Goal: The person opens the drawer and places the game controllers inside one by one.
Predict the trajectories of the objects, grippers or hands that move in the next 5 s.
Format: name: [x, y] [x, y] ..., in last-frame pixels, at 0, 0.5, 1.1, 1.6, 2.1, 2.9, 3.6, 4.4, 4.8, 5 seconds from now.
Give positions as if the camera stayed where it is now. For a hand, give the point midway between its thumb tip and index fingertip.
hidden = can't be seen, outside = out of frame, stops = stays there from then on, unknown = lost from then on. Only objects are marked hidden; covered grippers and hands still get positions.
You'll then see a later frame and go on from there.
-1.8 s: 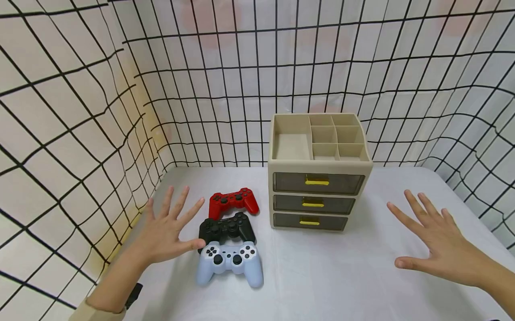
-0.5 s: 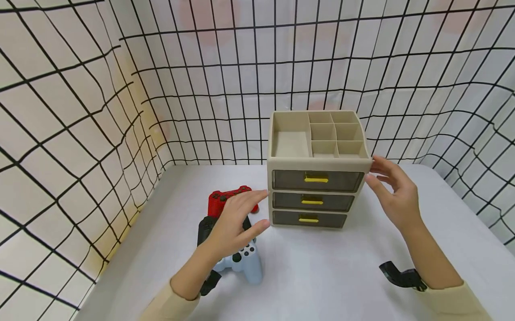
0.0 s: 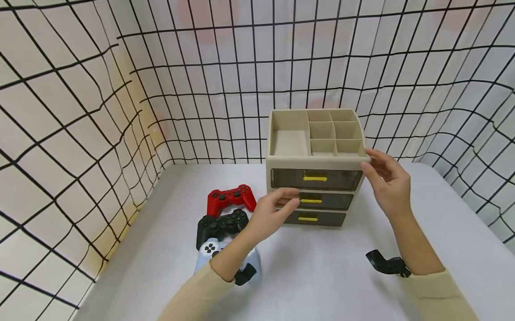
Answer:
translucent gray drawer with yellow handle: [315, 179] [315, 179] [316, 179] [318, 187] [320, 193] [323, 207] [326, 219] [325, 229] stops
left hand: [303, 196] [310, 181] [314, 179] [315, 187] [316, 193] [318, 208] [321, 220] [320, 231] [288, 238] [267, 230]

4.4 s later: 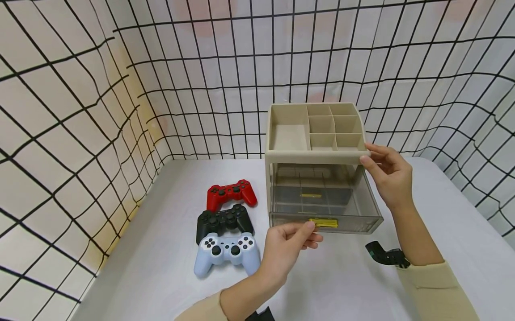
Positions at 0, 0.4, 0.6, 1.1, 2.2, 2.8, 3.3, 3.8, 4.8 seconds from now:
red game controller: [231, 193] [231, 193] [231, 193] [231, 193] [231, 193] [231, 192] [224, 192] [222, 192] [216, 180]
left hand: [319, 227] [287, 233] [266, 226] [223, 195] [215, 189] [220, 189] [216, 183] [210, 182] [200, 173]

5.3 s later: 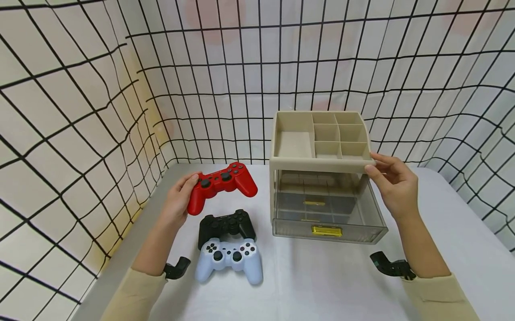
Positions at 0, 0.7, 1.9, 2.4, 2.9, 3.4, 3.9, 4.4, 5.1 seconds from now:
red game controller: [221, 183] [229, 179] [294, 182] [318, 183] [325, 189] [329, 200] [330, 204] [327, 205] [326, 203]
left hand: [202, 174] [210, 169] [272, 166] [295, 166] [309, 172] [319, 183] [317, 190] [312, 198] [308, 199]

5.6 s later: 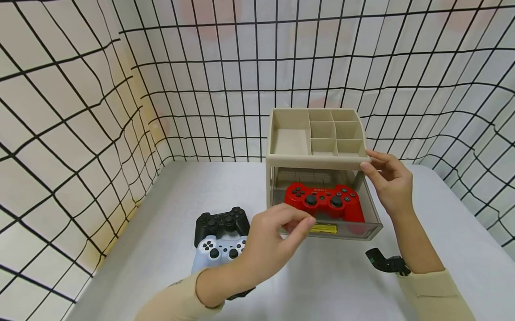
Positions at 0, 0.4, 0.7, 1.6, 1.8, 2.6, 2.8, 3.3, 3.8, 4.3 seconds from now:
translucent gray drawer with yellow handle: [323, 228] [323, 228] [323, 229] [323, 218] [322, 212] [320, 196] [319, 193] [319, 187] [317, 183] [317, 180]
left hand: [317, 222] [317, 236] [321, 231] [323, 219] [322, 214] [319, 198] [319, 195] [318, 188] [317, 183] [316, 181]

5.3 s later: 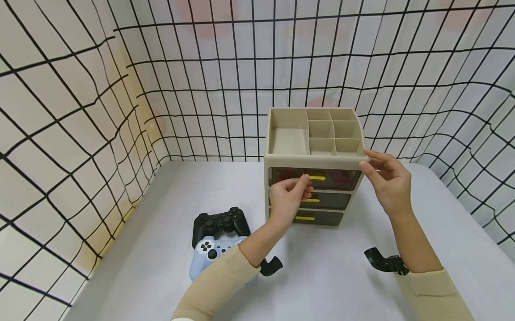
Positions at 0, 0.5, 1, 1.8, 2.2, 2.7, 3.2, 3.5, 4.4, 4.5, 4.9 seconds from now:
translucent gray drawer with yellow handle: [311, 201] [311, 201] [309, 200] [310, 205] [311, 213] [311, 224] [313, 234] [314, 238] [315, 248] stops
left hand: [314, 180] [305, 200] [307, 201] [308, 204] [309, 213] [308, 224] [309, 234] [309, 238] [311, 248] [311, 249] [309, 256]

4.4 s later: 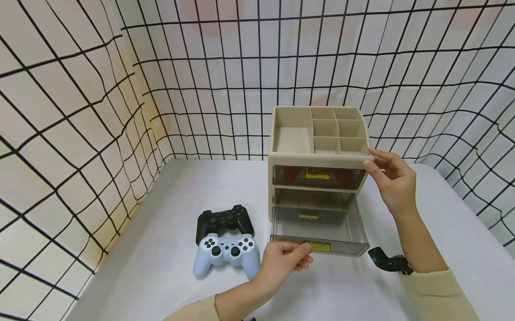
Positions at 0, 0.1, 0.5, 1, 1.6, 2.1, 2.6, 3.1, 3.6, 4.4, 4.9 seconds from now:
black game controller: [224, 220] [224, 220] [224, 220] [224, 220] [224, 220] [224, 220] [224, 221] [223, 219] [222, 219] [221, 210] [226, 208]
left hand: [314, 247] [314, 247] [312, 254] [282, 257] [237, 230] [208, 216] [205, 217] [209, 212] [211, 207] [205, 201] [209, 200]

